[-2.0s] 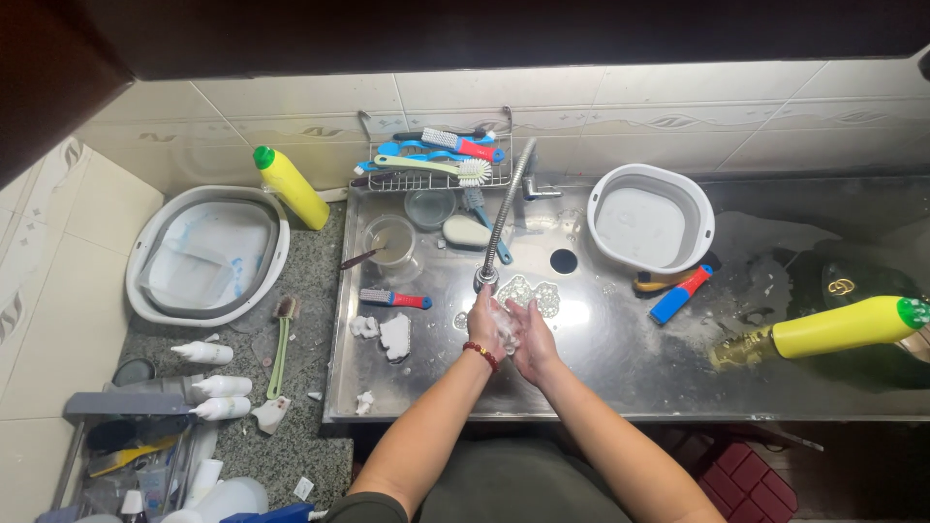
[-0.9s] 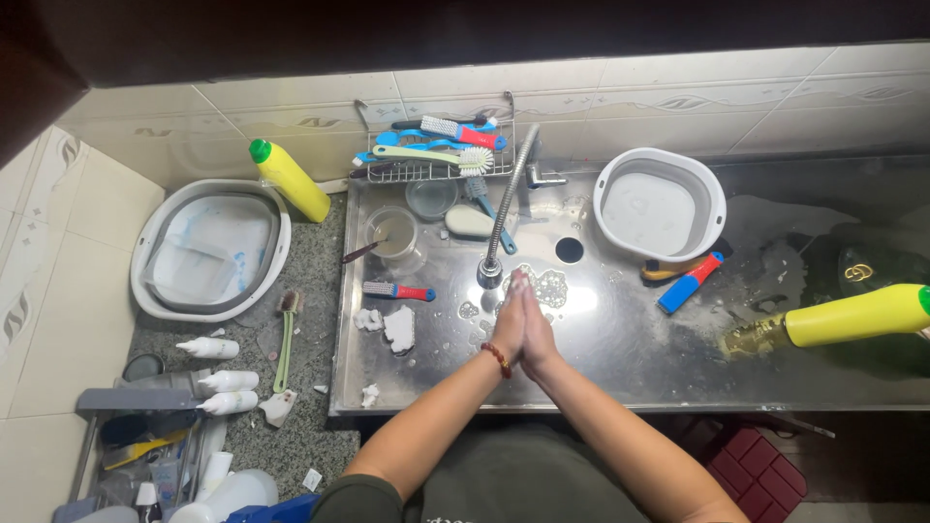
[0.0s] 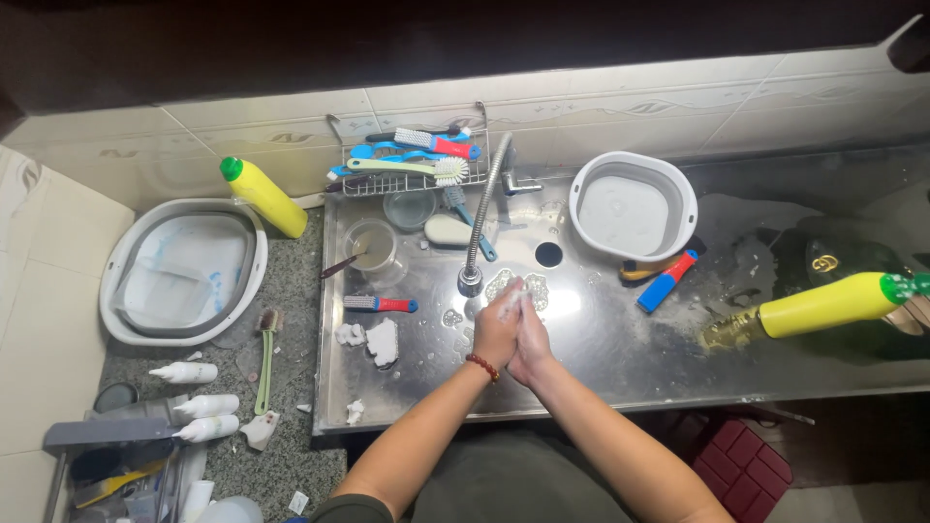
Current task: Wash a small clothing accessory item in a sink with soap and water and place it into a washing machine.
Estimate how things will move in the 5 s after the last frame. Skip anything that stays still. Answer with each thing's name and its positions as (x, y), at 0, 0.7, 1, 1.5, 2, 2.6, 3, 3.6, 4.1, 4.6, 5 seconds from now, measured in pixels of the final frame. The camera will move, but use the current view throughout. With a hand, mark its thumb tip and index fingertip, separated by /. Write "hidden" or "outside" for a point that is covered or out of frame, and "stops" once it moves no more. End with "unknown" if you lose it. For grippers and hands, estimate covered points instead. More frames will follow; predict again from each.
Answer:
white shoelace bundle: (511, 305) (504, 314) (505, 300) (502, 306) (491, 300) (478, 303) (484, 305) (494, 307) (505, 303) (516, 298) (525, 295)
left hand: (518, 305)/(521, 283) (483, 284)/(490, 286) (492, 270)/(496, 276) (470, 267)/(473, 278) (484, 282)/(491, 274) (477, 283)/(483, 272) (501, 301)/(503, 277) (500, 304)/(506, 298) (513, 288)/(524, 270) (526, 292)/(533, 269) (518, 276)/(537, 276)
right hand: (526, 299)/(506, 296) (521, 284)/(510, 292) (495, 316)/(491, 308) (515, 292)/(512, 304) (490, 329)/(487, 310) (493, 296)/(486, 278) (509, 286)/(494, 276) (518, 280)/(489, 275) (529, 298)/(509, 285) (541, 304)/(525, 289) (517, 300)/(514, 291)

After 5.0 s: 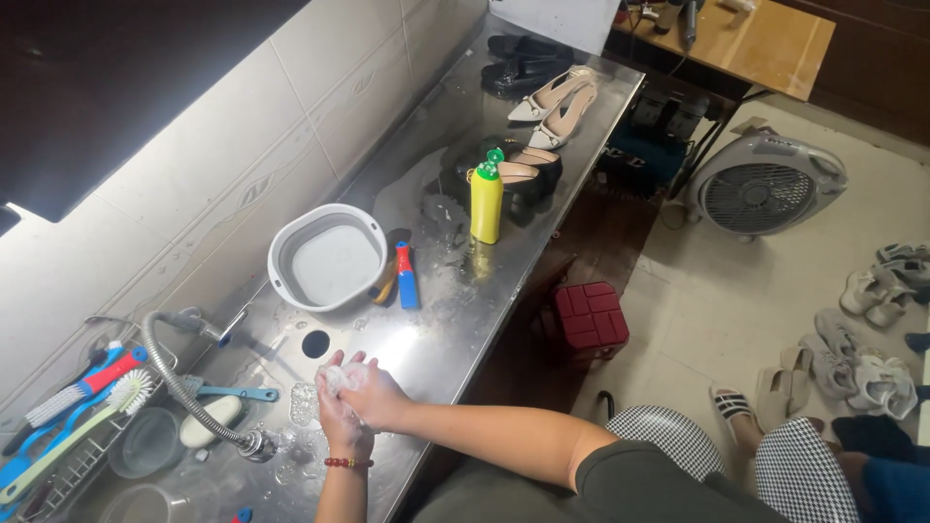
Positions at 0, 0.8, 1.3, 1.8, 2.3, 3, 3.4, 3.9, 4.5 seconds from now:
white shoelace bundle: (343, 379) (337, 438) (333, 473) (337, 467) (341, 461) (326, 436) (348, 432) (341, 423) hidden
flexible chrome faucet: (182, 395) (182, 395) (182, 395) (182, 395) (182, 395) (204, 389) (213, 397) (218, 385) (218, 385)
left hand: (320, 375)/(340, 354) (298, 436)/(303, 423) (304, 464)/(307, 448) (308, 442)/(305, 424) (309, 446)/(320, 439) (298, 422)/(304, 414) (320, 415)/(322, 410) (312, 417)/(317, 405) (304, 420)/(312, 419)
right hand: (340, 391)/(334, 385) (293, 434)/(285, 448) (308, 469)/(311, 460) (308, 424)/(294, 414) (293, 369)/(293, 356) (279, 424)/(241, 419) (272, 431)/(257, 430) (314, 399)/(303, 402) (300, 430)/(296, 459)

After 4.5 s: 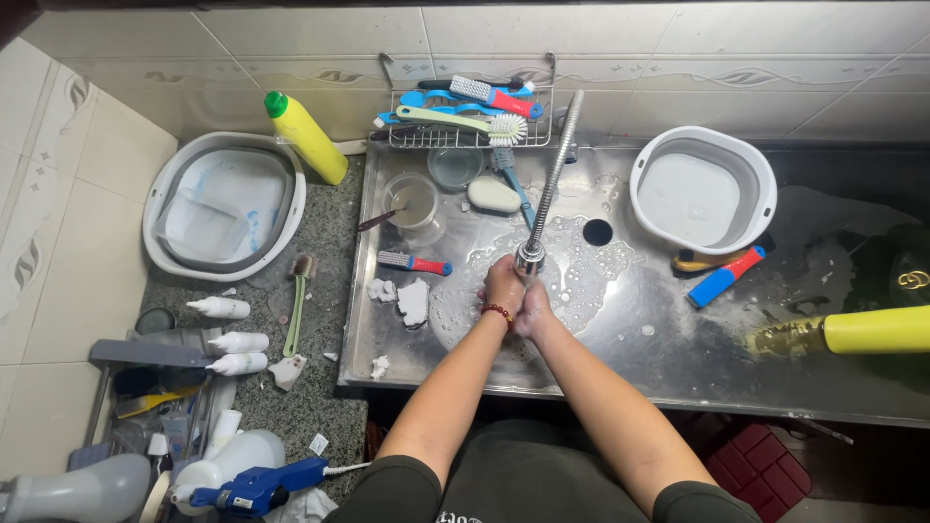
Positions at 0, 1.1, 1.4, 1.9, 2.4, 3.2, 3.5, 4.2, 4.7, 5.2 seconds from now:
white shoelace bundle: hidden hidden (538, 285) (539, 283) (531, 283) (519, 282) (517, 284) (530, 284) (530, 287) (516, 301)
left hand: (521, 261)/(524, 266) (537, 262)/(530, 253) (528, 262)/(534, 254) (530, 253)/(534, 257) (536, 254)/(533, 250) (501, 262)/(505, 255) (507, 263)/(528, 263) (527, 255)/(530, 256) (522, 258)/(531, 258) (506, 267)/(514, 272)
right hand: (519, 265)/(495, 276) (541, 266)/(525, 263) (537, 280)/(536, 287) (545, 263)/(550, 260) (539, 257)/(521, 255) (517, 260)/(514, 260) (516, 260)/(511, 265) (546, 261)/(526, 263) (537, 264)/(526, 260) (517, 288)/(512, 283)

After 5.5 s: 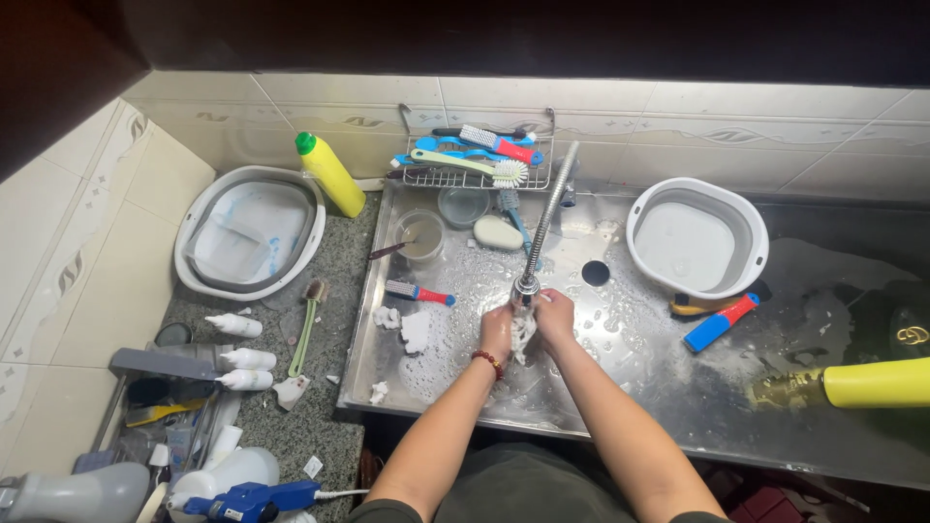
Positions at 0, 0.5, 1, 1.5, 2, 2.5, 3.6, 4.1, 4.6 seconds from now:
left hand: (514, 307)/(522, 315) (525, 296)/(527, 306) (507, 313)/(511, 308) (509, 301)/(525, 299) (496, 309)/(507, 314) (504, 311)/(509, 314) (518, 299)/(524, 304) (514, 309)/(510, 313) (523, 300)/(536, 297)
right hand: (530, 296)/(529, 298) (529, 303)/(528, 309) (537, 309)/(535, 310) (537, 317)/(526, 305) (548, 325)/(542, 315) (556, 314)/(539, 312) (540, 308)/(531, 301) (530, 293)/(520, 297) (531, 295)/(536, 295)

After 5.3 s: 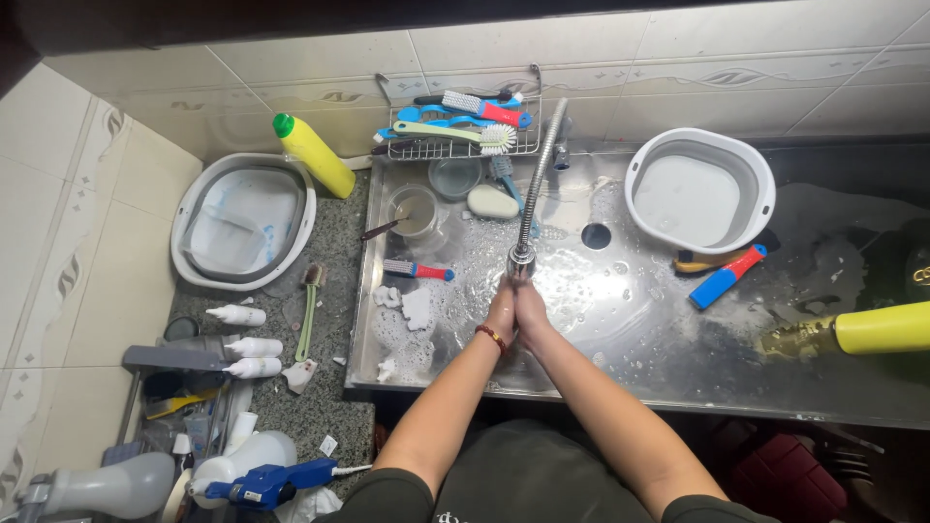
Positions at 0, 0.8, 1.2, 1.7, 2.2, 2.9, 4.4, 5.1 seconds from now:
white shoelace bundle: hidden (511, 306) (509, 303) (502, 306) (508, 298) (516, 287) hidden (501, 291)
left hand: (508, 271)/(524, 272) (506, 280)/(501, 281) (460, 277)/(469, 277) (466, 308)/(476, 310) (486, 292)/(491, 288) (505, 274)/(495, 258) (496, 260)/(512, 255) (498, 264)/(502, 262)
right hand: (528, 275)/(508, 281) (527, 269)/(505, 266) (512, 262)/(492, 271) (516, 263)/(505, 275) (489, 267)/(498, 283) (520, 255)/(508, 261) (505, 259)/(493, 266) (519, 246)/(503, 262)

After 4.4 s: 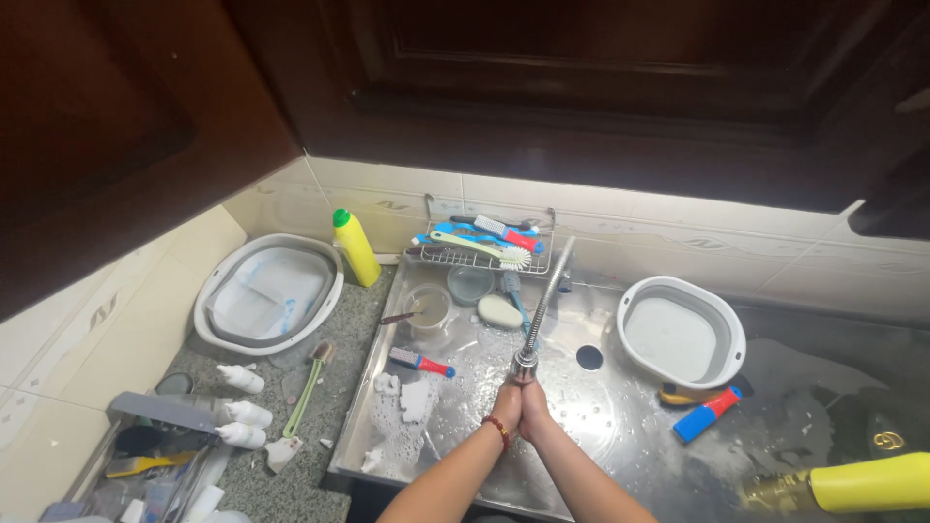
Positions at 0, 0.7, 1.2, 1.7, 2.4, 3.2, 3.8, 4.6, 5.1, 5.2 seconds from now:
left hand: (516, 365)/(529, 364) (517, 369)/(521, 368) (523, 369)/(527, 370) (506, 363)/(520, 371) (510, 367)/(529, 369) (533, 395)/(538, 386) (514, 367)/(532, 370) (516, 361)/(531, 361) (532, 371)/(537, 357) (533, 378)/(543, 377)
right hand: (523, 366)/(510, 372) (538, 355)/(523, 368) (544, 363)/(519, 368) (532, 368)/(518, 369) (527, 381)/(526, 376) (546, 370)/(522, 373) (525, 378)/(518, 374) (561, 365)/(534, 357) (538, 369)/(523, 370) (545, 357)/(545, 350)

